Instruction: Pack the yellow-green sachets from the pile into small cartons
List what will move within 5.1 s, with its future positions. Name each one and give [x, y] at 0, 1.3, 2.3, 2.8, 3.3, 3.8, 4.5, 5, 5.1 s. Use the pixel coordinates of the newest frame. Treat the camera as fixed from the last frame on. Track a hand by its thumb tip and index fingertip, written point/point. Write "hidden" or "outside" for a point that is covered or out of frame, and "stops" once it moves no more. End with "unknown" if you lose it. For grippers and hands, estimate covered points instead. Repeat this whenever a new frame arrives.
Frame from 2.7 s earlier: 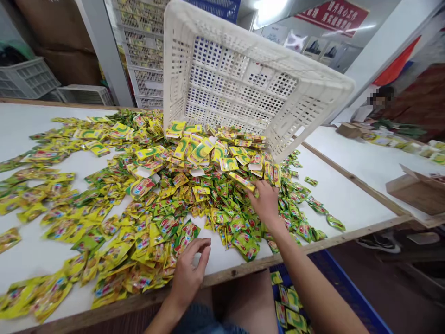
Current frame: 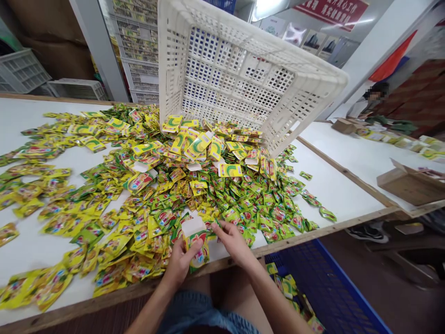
small yellow-green carton: [196, 243] [206, 236] [214, 244] [215, 242] [257, 239] hidden hidden hidden hidden
small yellow-green carton: [230, 171] [230, 171] [230, 171] [230, 171] [230, 171] [227, 170] [193, 236] [168, 252] [173, 244]
green sachet: hidden hidden hidden hidden hidden hidden hidden [199, 227] [209, 226]
left hand: [204, 240]/[204, 229] [215, 242]/[211, 229] [212, 237]/[216, 233] [213, 229]/[215, 229] [207, 237]/[211, 226] [210, 241]/[215, 238] [202, 245]/[193, 233] [185, 254]/[182, 243] [188, 247]/[186, 237]
right hand: [212, 225]/[210, 224] [208, 237]/[206, 240] [222, 234]/[217, 231] [222, 227]/[219, 227] [264, 236]/[257, 233] [235, 181]/[233, 166] [209, 228]/[204, 224] [201, 233]/[206, 231] [210, 228]/[216, 223]

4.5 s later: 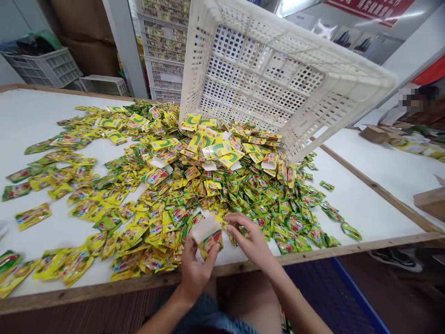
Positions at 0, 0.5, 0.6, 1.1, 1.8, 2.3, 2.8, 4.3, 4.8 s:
small yellow-green carton: [208, 237] [183, 249] [189, 242] [209, 227] [220, 239] stops
green sachet: hidden [212, 227] [222, 227] [223, 225] [241, 234] [231, 227] [223, 224] hidden hidden
left hand: [215, 246]/[207, 233] [198, 253]/[195, 242] [202, 247]/[199, 236] [219, 227]/[220, 222] [228, 240]/[227, 230] [232, 245]/[228, 247] [229, 248]/[228, 248] [232, 242]/[227, 225] [227, 237]/[220, 222]
right hand: [224, 230]/[219, 225] [214, 234]/[219, 232] [223, 229]/[229, 225] [221, 228]/[227, 221] [241, 231]/[239, 225] [233, 223]/[230, 221] [227, 227]/[220, 219] [233, 235]/[228, 237] [225, 235]/[223, 237]

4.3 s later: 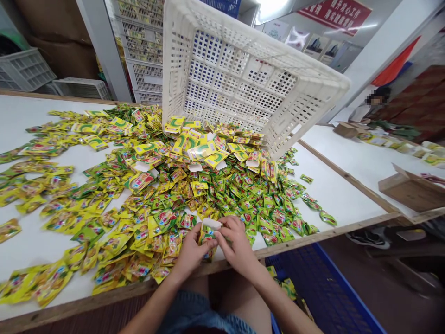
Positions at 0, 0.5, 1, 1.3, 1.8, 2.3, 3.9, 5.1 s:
small yellow-green carton: [209, 238] [206, 237] [207, 242] [207, 245] [206, 247] [314, 301] hidden hidden
small yellow-green carton: [216, 159] [216, 159] [216, 159] [216, 159] [216, 159] [216, 159] [211, 157] [177, 238]
left hand: [218, 240]/[214, 224] [213, 236]/[206, 221] [206, 233]/[207, 227] [208, 234]/[210, 233] [207, 234]/[210, 231] [207, 232]/[210, 229] [204, 233]/[207, 230] [191, 241]/[184, 222]
right hand: [219, 232]/[215, 235] [212, 234]/[210, 235] [216, 230]/[212, 227] [213, 235]/[209, 233] [212, 234]/[209, 232] [276, 239]/[273, 237] [212, 157]/[211, 155] [200, 225]/[198, 221]

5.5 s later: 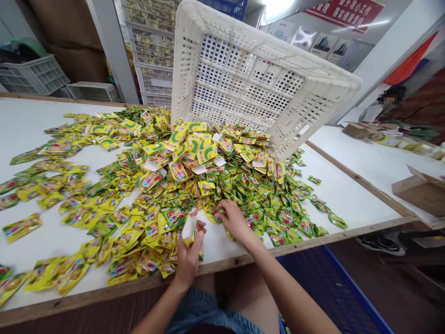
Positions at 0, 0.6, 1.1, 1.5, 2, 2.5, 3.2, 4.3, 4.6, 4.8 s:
small yellow-green carton: [191, 232] [202, 242] [203, 240] [205, 243] [207, 243] [210, 244] [215, 234] [214, 232] [217, 239] [219, 241]
left hand: [203, 232]/[197, 215] [209, 230]/[209, 221] [210, 232]/[210, 220] [209, 234]/[211, 224] [209, 232]/[212, 225] [213, 236]/[217, 228] [230, 237]/[227, 233] [222, 235]/[210, 220] [217, 235]/[211, 226] [218, 234]/[220, 233]
right hand: [219, 214]/[217, 211] [217, 217]/[222, 211] [225, 214]/[229, 210] [220, 218]/[221, 216] [218, 220]/[210, 217] [222, 217]/[218, 214] [222, 223]/[215, 224] [220, 233]/[218, 233] [226, 231]/[225, 225] [226, 229]/[220, 229]

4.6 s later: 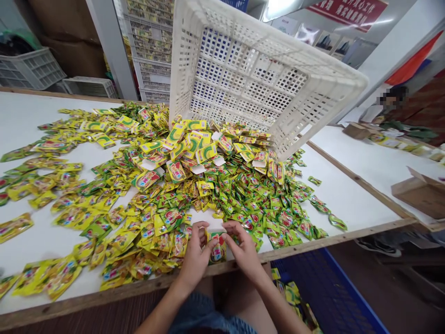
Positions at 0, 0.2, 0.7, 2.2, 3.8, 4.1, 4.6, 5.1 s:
small yellow-green carton: hidden hidden hidden hidden [187, 259] [189, 256] [191, 237] [190, 234]
left hand: [215, 238]/[209, 228] [215, 238]/[217, 236] [216, 240]/[221, 232] [210, 240]/[213, 233] [197, 266]/[193, 249] [197, 264]/[194, 247] [196, 239]/[197, 229] [194, 233]/[195, 224]
right hand: [225, 235]/[223, 228] [224, 232]/[218, 232] [225, 235]/[220, 231] [219, 202]/[216, 187] [171, 222]/[165, 221] [165, 233]/[158, 223] [213, 212]/[211, 218] [219, 219]/[219, 212]

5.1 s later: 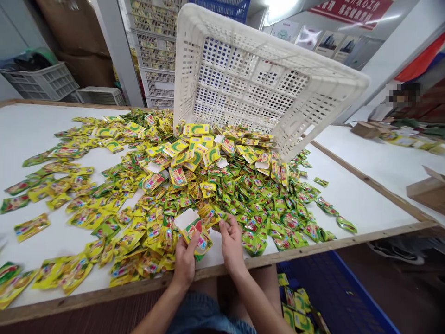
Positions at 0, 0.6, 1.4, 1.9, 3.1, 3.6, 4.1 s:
small yellow-green carton: [194, 234] [200, 239] [206, 238] [209, 241] [213, 239] [225, 247] [225, 245]
left hand: [198, 232]/[199, 224] [203, 236]/[205, 230] [210, 242]/[212, 231] [219, 243]/[218, 241] [221, 242]/[220, 232] [220, 240]/[225, 236] [225, 242]/[229, 239]
right hand: [222, 219]/[222, 212] [227, 217]/[228, 217] [226, 220]/[231, 216] [232, 218]/[231, 215] [224, 235]/[223, 229] [233, 234]/[226, 234] [233, 239]/[228, 234]

